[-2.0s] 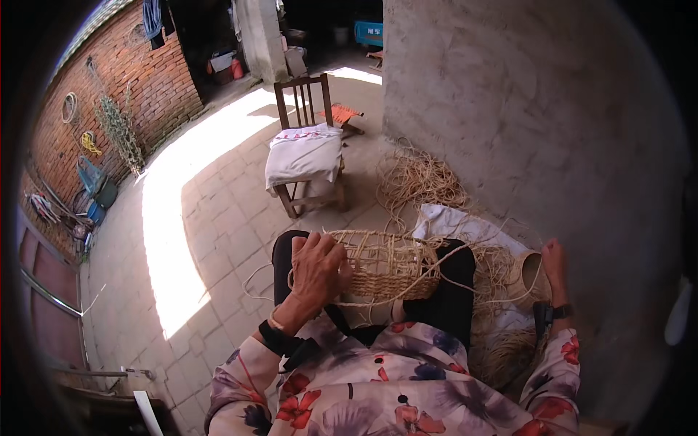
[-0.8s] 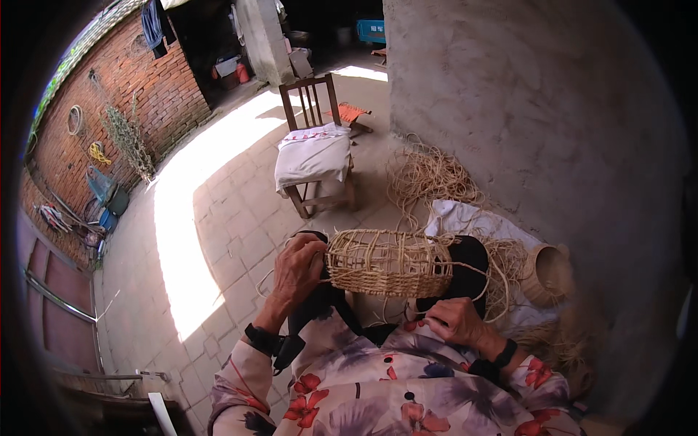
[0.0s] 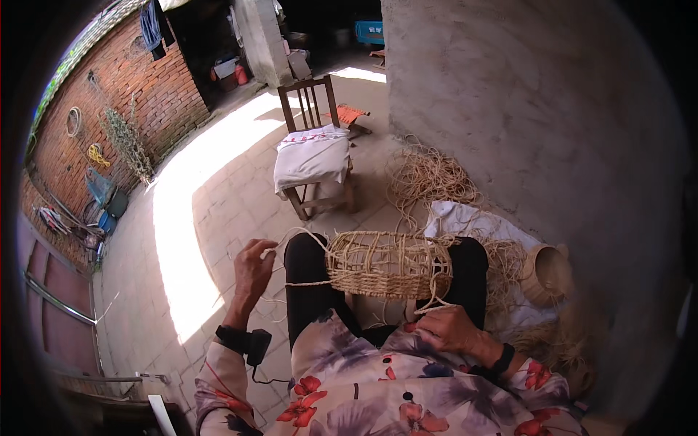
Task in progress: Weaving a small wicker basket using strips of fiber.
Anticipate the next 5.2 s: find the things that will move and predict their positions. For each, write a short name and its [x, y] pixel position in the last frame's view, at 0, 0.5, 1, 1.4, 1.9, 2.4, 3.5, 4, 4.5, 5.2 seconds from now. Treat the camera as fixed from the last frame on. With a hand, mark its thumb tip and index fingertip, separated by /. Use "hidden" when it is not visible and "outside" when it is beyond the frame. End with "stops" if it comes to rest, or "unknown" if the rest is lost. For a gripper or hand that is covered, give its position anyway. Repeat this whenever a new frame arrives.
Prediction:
long fiber weaving strand: [434, 294] [434, 298] [469, 270] [483, 288] [464, 283] [219, 289] [263, 294] [279, 286] [282, 292] [278, 285]
left hand: [273, 255]/[274, 247] [343, 270]/[347, 264] [322, 267]/[320, 264] [205, 262]/[205, 257] [353, 274]/[345, 271] [136, 321]/[135, 322] [381, 286]/[383, 284] [386, 291]/[386, 289] [386, 300]/[385, 297] [379, 299]/[386, 286]
right hand: [421, 332]/[425, 330] [447, 277]/[445, 268] [576, 260]/[584, 245] [528, 276]/[530, 273] [484, 267]/[485, 265] [483, 263]/[486, 264] [419, 277]/[402, 264] [447, 259]/[421, 250] [436, 292]/[416, 264] [433, 286]/[419, 278]

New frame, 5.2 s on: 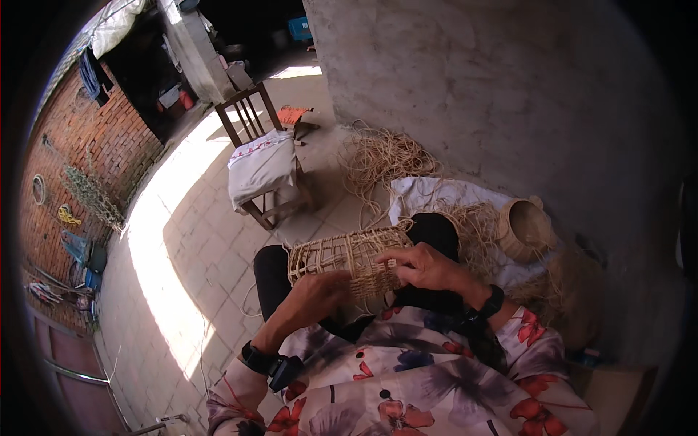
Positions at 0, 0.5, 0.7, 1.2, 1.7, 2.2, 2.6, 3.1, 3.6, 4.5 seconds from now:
partly woven wicker basket: [349, 265] [347, 264] [345, 264] [338, 267] [336, 271] [351, 259] [351, 261] [338, 270] [346, 259] [353, 265]
long fiber weaving strand: [244, 300] [255, 304] [252, 307] [249, 356] [300, 337] [349, 337] [348, 338] [305, 342] [243, 380] [351, 306]
left hand: [344, 294]/[349, 280] [315, 291]/[322, 285] [310, 289]/[313, 286] [284, 307]/[284, 300] [287, 278]/[285, 271] [332, 286]/[337, 247] [333, 273]/[331, 238] [281, 281]/[277, 258] [325, 280]/[327, 244] [344, 270]/[348, 244]
right hand: [397, 271]/[382, 265] [413, 263]/[398, 240] [416, 264]/[402, 234] [357, 261]/[342, 232] [325, 293]/[327, 286] [353, 265]/[364, 267] [356, 270]/[367, 265] [315, 283]/[312, 276] [336, 265]/[337, 262] [391, 253]/[391, 245]

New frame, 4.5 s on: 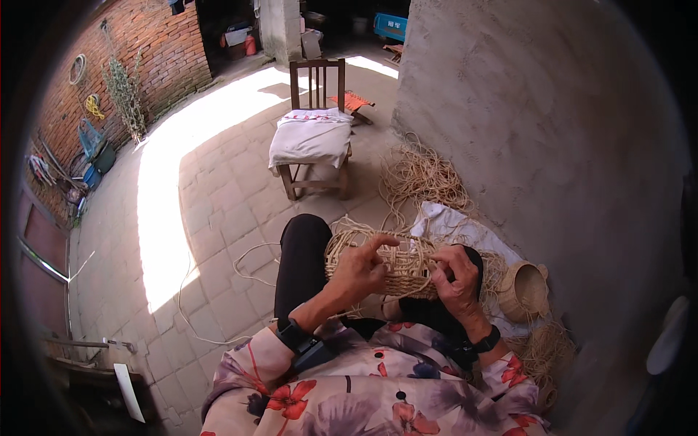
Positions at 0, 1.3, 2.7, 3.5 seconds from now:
long fiber weaving strand: [376, 303] [347, 331] [376, 308] [380, 328]
left hand: [380, 266]/[394, 243] [356, 253]/[360, 238] [344, 274]/[333, 275] [317, 263]/[313, 261]
right hand: [432, 266]/[436, 259] [377, 277]/[376, 247] [449, 254]/[450, 254] [463, 247]/[461, 249]

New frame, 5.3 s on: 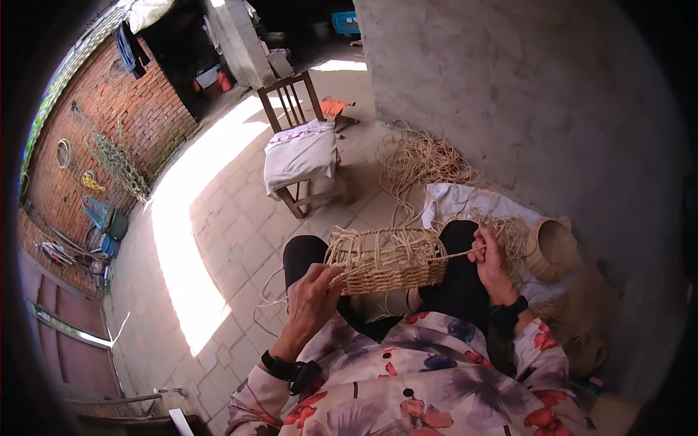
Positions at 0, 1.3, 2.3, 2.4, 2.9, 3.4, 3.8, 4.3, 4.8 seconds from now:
long fiber weaving strand: [453, 255] [300, 301] [304, 300] [304, 300] [246, 341] [234, 343] [230, 347] [238, 346] [236, 347]
left hand: [341, 283]/[340, 273] [382, 267]/[381, 261] [382, 276]/[380, 271] [381, 276]/[380, 271] [366, 269]/[369, 261] [346, 283]/[342, 278] [343, 277]/[341, 268] [381, 268]/[384, 256] [376, 267]/[381, 260]
right hand: [482, 225]/[478, 236] [425, 264]/[423, 253] [443, 263]/[431, 253] [437, 270]/[424, 261] [431, 269]/[419, 266] [408, 269]/[396, 265] [370, 271]/[354, 265] [410, 266]/[395, 247] [418, 233]/[407, 219]

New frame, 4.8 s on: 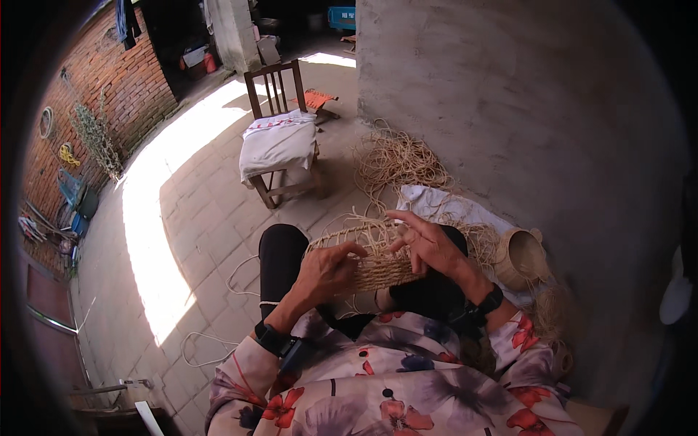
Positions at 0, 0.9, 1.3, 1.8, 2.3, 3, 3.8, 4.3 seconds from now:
partly woven wicker basket: [369, 257] [355, 269] [355, 269] [372, 256] [369, 257] [369, 255] [352, 267] [361, 260]
long fiber weaving strand: [207, 337] [326, 287] [350, 311] [386, 302] [390, 317] [388, 319] [348, 321] [371, 308]
left hand: [355, 262]/[360, 255] [329, 295]/[335, 276] [358, 247]/[359, 239] [356, 269]/[357, 265] [371, 254]/[377, 244] [370, 261]/[366, 254] [330, 253]/[328, 239] [354, 267]/[366, 245]
right hand: [401, 231]/[390, 216] [362, 272]/[345, 216] [379, 255]/[373, 228] [408, 248]/[408, 243] [387, 256]/[385, 252] [390, 254]/[387, 246] [349, 268]/[343, 247] [383, 258]/[386, 256]

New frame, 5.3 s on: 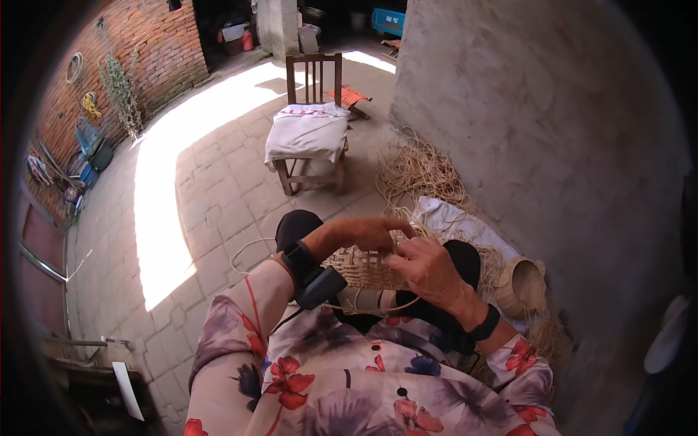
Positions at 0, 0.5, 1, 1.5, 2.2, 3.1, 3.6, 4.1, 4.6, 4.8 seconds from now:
long fiber weaving strand: [387, 310] [380, 306] [400, 303] [406, 305] [450, 281] [453, 283] [445, 309] [261, 249] [286, 259] [266, 264]
left hand: [391, 250]/[411, 242] [384, 246]/[399, 236] [354, 248]/[351, 244] [344, 227]/[343, 227] [364, 257]/[360, 252] [340, 255]/[329, 254] [310, 252]/[310, 246] [171, 245]/[166, 248] [246, 248]/[244, 245] [345, 261]/[345, 258]
right hand: [400, 265]/[398, 264] [394, 261]/[393, 258] [430, 269]/[443, 273] [446, 281]/[449, 287] [495, 262]/[501, 254] [465, 253]/[468, 248] [466, 252]/[468, 248] [468, 255]/[472, 252] [464, 252]/[470, 251] [463, 251]/[469, 250]

